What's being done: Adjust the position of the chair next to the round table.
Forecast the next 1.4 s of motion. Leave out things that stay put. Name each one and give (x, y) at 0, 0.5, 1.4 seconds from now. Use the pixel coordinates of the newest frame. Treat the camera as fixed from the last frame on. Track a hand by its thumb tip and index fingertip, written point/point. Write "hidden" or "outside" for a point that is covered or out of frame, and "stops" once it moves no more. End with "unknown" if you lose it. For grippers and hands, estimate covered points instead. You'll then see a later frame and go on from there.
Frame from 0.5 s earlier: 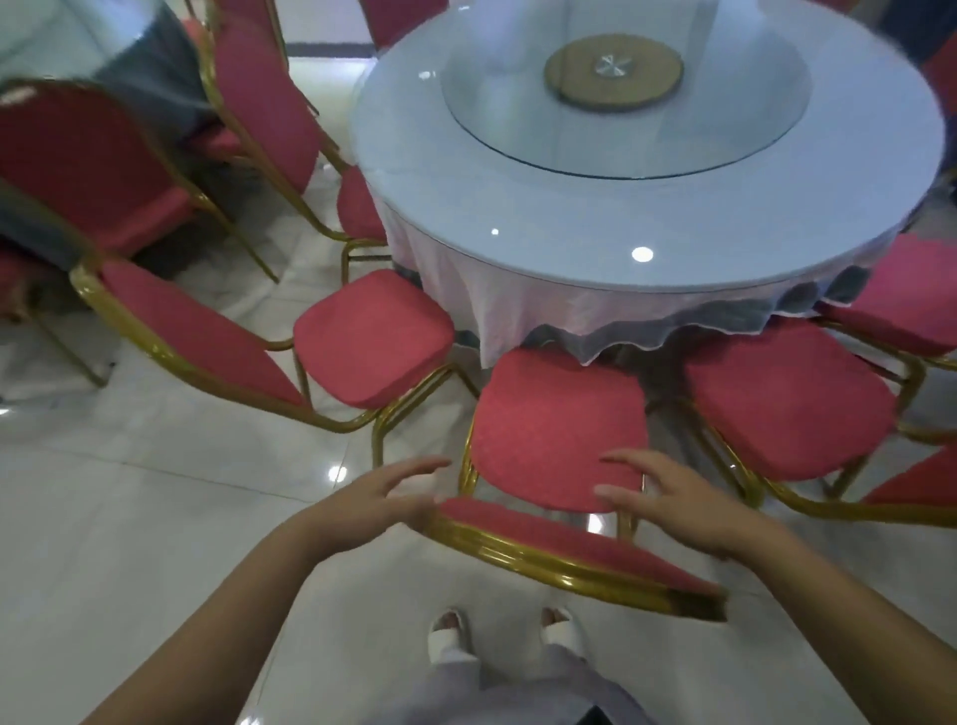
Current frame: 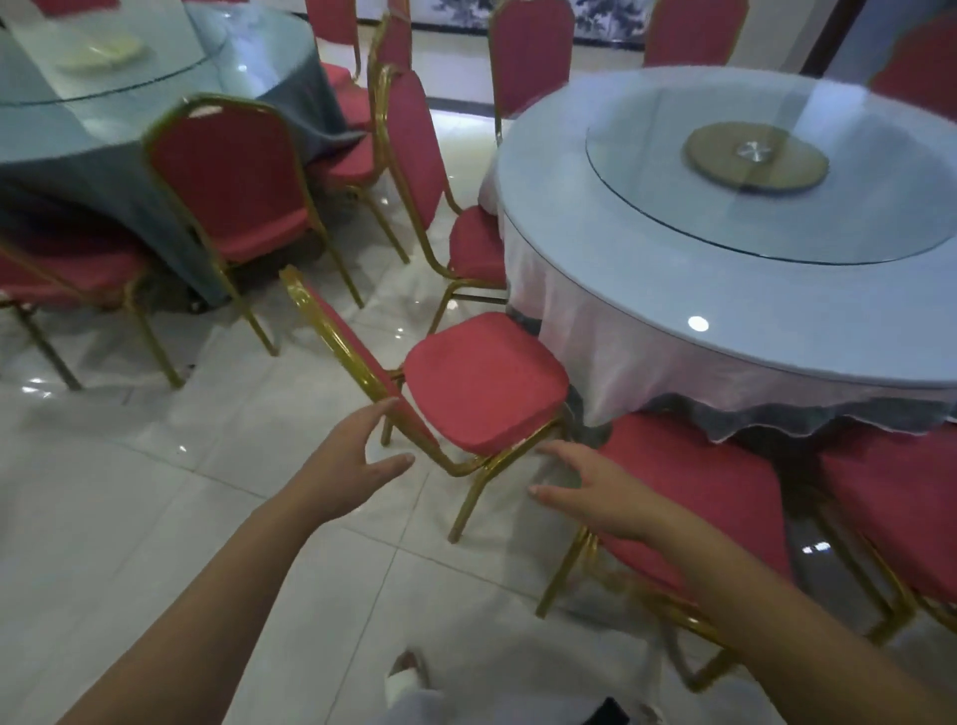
red padded chair with gold frame: (446, 392) (446, 392) (472, 337)
left hand: (413, 456)/(397, 395) (283, 334)/(294, 260) (342, 226)/(352, 231)
right hand: (528, 485)/(529, 440) (335, 383)/(370, 343) (364, 293)/(370, 290)

